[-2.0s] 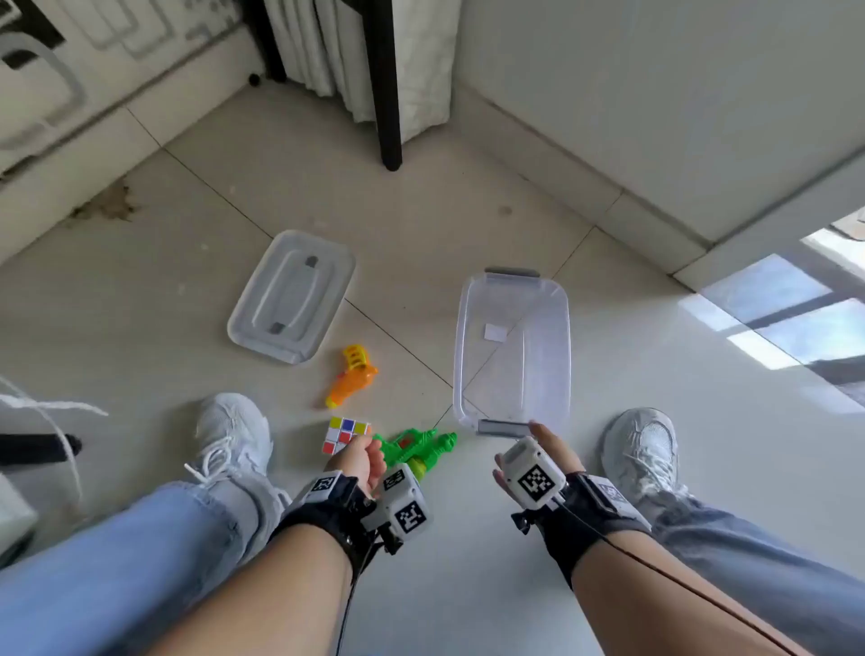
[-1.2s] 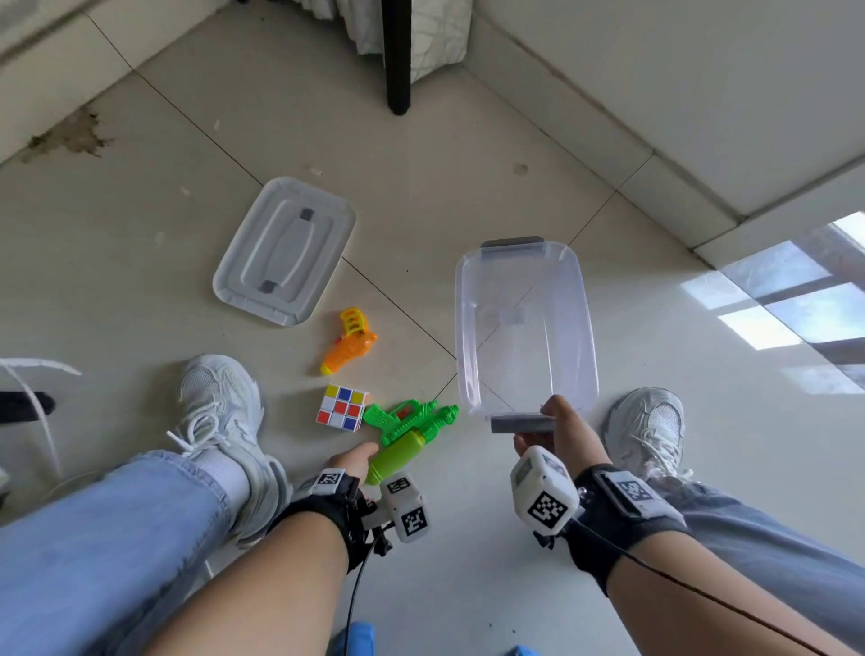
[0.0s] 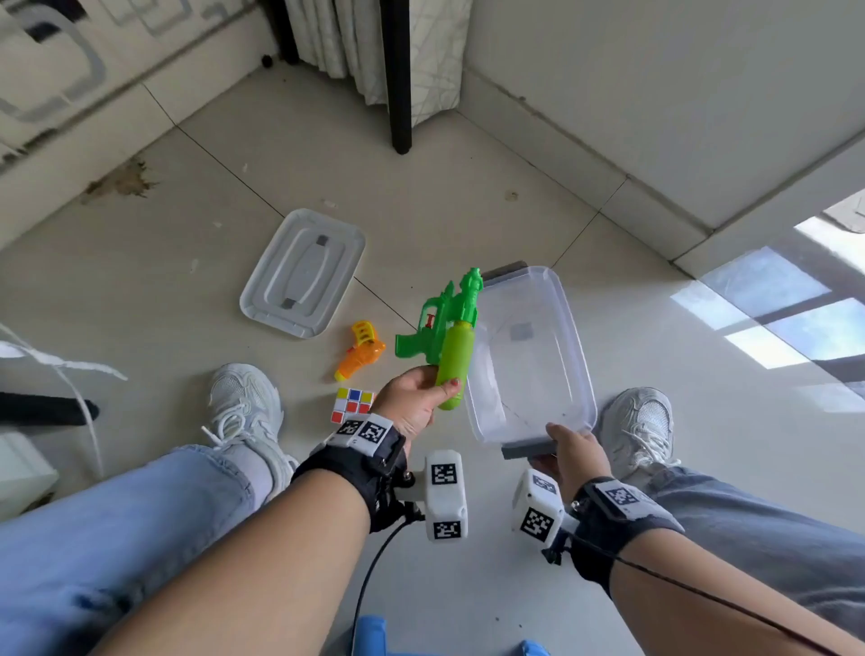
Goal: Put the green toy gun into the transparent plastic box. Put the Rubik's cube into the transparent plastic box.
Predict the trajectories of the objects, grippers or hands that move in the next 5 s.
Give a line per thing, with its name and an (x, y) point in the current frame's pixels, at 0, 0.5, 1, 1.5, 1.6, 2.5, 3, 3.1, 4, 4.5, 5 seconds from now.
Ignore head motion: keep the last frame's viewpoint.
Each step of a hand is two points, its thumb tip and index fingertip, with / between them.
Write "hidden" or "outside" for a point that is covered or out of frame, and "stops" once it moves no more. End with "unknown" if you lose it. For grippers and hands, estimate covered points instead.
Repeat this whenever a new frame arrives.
transparent plastic box: (527, 358) (444, 356) (416, 366) (500, 354) (506, 351) (484, 347) (488, 342) (485, 344) (421, 378) (425, 381) (492, 342)
green toy gun: (447, 334) (452, 361) (428, 366) (495, 364) (495, 362) (471, 348) (479, 348) (479, 352) (424, 383) (430, 381) (490, 358)
Rubik's cube: (353, 404) (353, 404) (353, 404) (353, 404) (353, 404) (363, 402) (370, 373) (369, 354) (398, 343) (394, 350) (459, 319)
left hand: (465, 382)/(458, 375) (474, 379)/(469, 385) (463, 380)/(457, 391) (381, 316)/(384, 310) (362, 333)/(363, 324) (373, 420)/(358, 392) (377, 373)/(367, 351) (375, 345)/(365, 326) (398, 354)/(401, 338) (390, 350)/(395, 340) (352, 352)/(339, 337)
right hand: (545, 427)/(546, 431) (486, 439)/(500, 444) (475, 445)/(476, 447) (519, 425)/(522, 429) (519, 422)/(518, 427) (502, 420)/(505, 421) (506, 423)/(505, 424) (507, 425)/(507, 427) (469, 443)/(472, 434) (472, 443)/(477, 435) (506, 414)/(505, 418)

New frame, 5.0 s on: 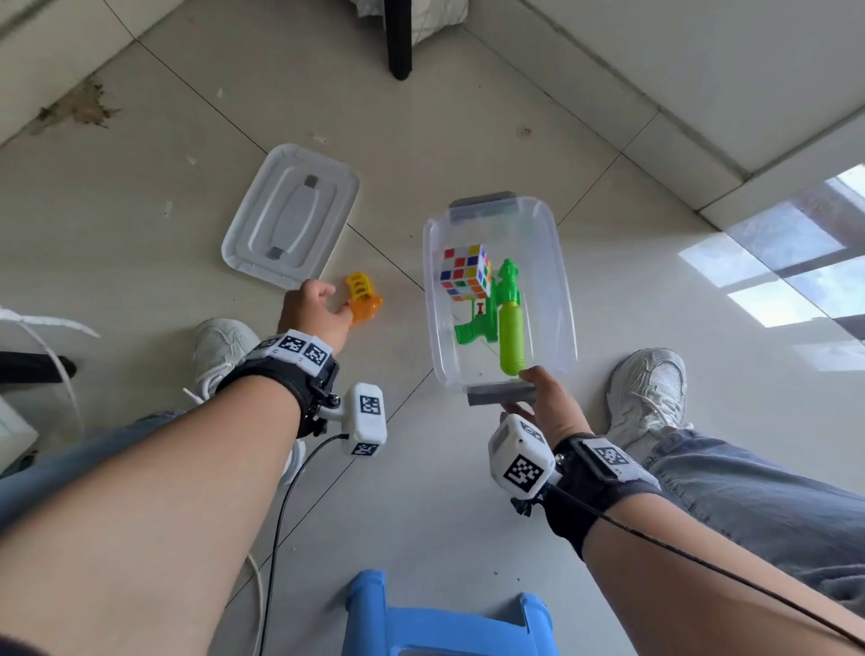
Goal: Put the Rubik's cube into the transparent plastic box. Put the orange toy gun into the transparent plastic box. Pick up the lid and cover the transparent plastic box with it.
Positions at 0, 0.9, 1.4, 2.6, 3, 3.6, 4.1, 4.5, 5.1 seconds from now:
transparent plastic box: (500, 298) (486, 262) (495, 264) (426, 308) (429, 300) (456, 291) (446, 284) (446, 286) (441, 327)
white plastic lid: (291, 216) (291, 216) (291, 216) (291, 216) (291, 216) (291, 216) (291, 216) (291, 217) (281, 197)
green toy gun: (500, 317) (477, 281) (490, 278) (449, 308) (447, 308) (460, 302) (445, 294) (445, 290) (443, 317)
Rubik's cube: (465, 272) (448, 225) (460, 225) (384, 279) (390, 273) (419, 257) (405, 250) (403, 253) (389, 319)
orange toy gun: (361, 300) (362, 290) (364, 278) (429, 333) (420, 344) (426, 320) (412, 306) (416, 309) (438, 351)
left hand: (346, 307)/(331, 290) (348, 331)/(343, 319) (362, 317)/(354, 309) (419, 355)/(407, 325) (431, 343)/(417, 339) (320, 289)/(317, 283) (315, 290)/(309, 281) (304, 296)/(303, 292) (274, 256)/(273, 252)
right hand: (514, 376)/(513, 381) (494, 341)/(497, 347) (501, 348)/(502, 351) (473, 394)/(480, 391) (470, 386)/(475, 385) (475, 364)/(474, 366) (462, 350)/(465, 351) (471, 349)/(472, 346) (513, 349)/(503, 352)

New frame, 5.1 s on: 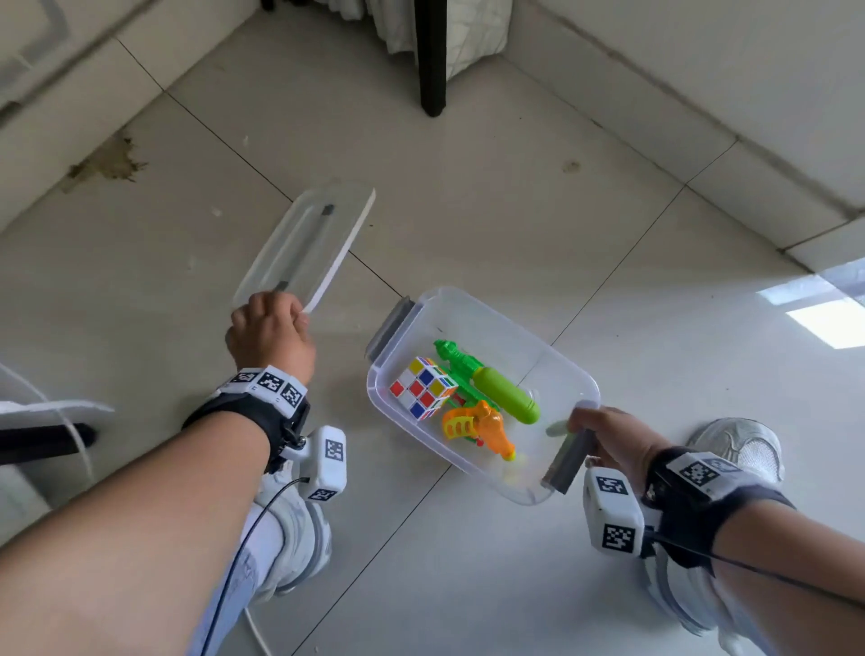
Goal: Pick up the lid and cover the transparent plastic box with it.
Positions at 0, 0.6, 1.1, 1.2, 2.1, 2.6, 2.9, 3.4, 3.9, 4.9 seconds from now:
white plastic lid: (305, 254) (290, 203) (398, 279) (420, 314) (491, 401) (502, 374) (476, 380) (479, 381) (482, 387) (473, 400)
left hand: (297, 322)/(295, 317) (212, 237)/(204, 234) (213, 265)/(231, 265) (241, 300)/(260, 293) (323, 337)/(350, 351) (382, 420)/(370, 355) (366, 410)/(358, 349) (383, 371)/(379, 334) (386, 372)/(383, 345) (391, 402)/(344, 374)
right hand: (571, 430)/(556, 429) (608, 419)/(610, 399) (692, 367)/(676, 360) (711, 379)/(692, 368) (657, 452)/(642, 409) (620, 450)/(644, 403) (583, 453)/(590, 412) (576, 453)/(571, 416) (574, 452)/(570, 416) (563, 430)/(600, 419)

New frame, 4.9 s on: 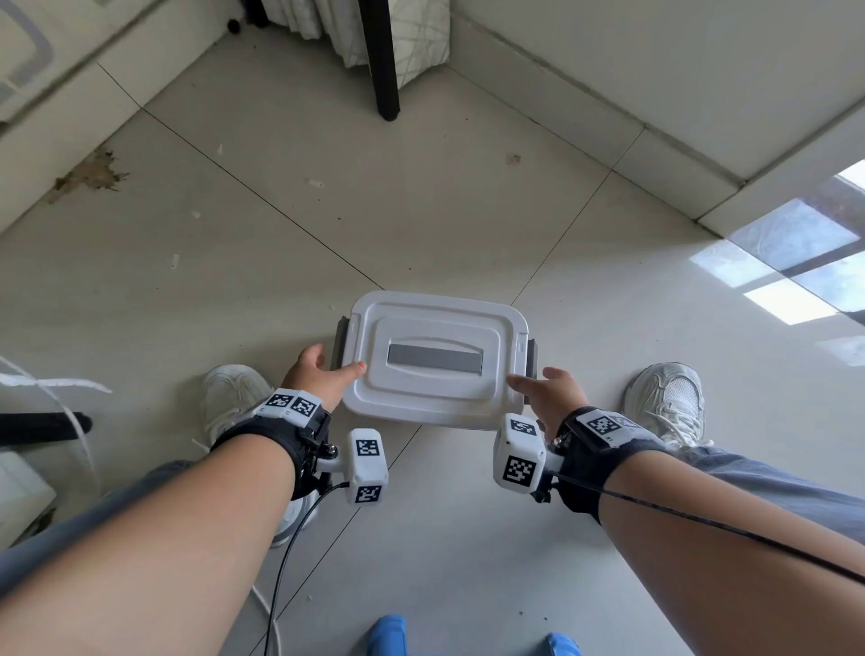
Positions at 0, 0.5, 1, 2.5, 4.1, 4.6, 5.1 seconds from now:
transparent plastic box: (435, 365) (436, 366) (436, 366) (436, 366) (503, 246) (517, 221) (518, 218)
white plastic lid: (435, 358) (436, 359) (436, 359) (434, 359) (506, 238) (521, 209) (522, 207)
left hand: (362, 361)/(321, 344) (362, 360)/(330, 344) (362, 360)/(339, 347) (369, 372)/(342, 344) (428, 277)/(418, 261) (456, 247)/(439, 231) (461, 245)/(445, 228)
right hand: (510, 373)/(545, 367) (505, 381)/(528, 375) stops

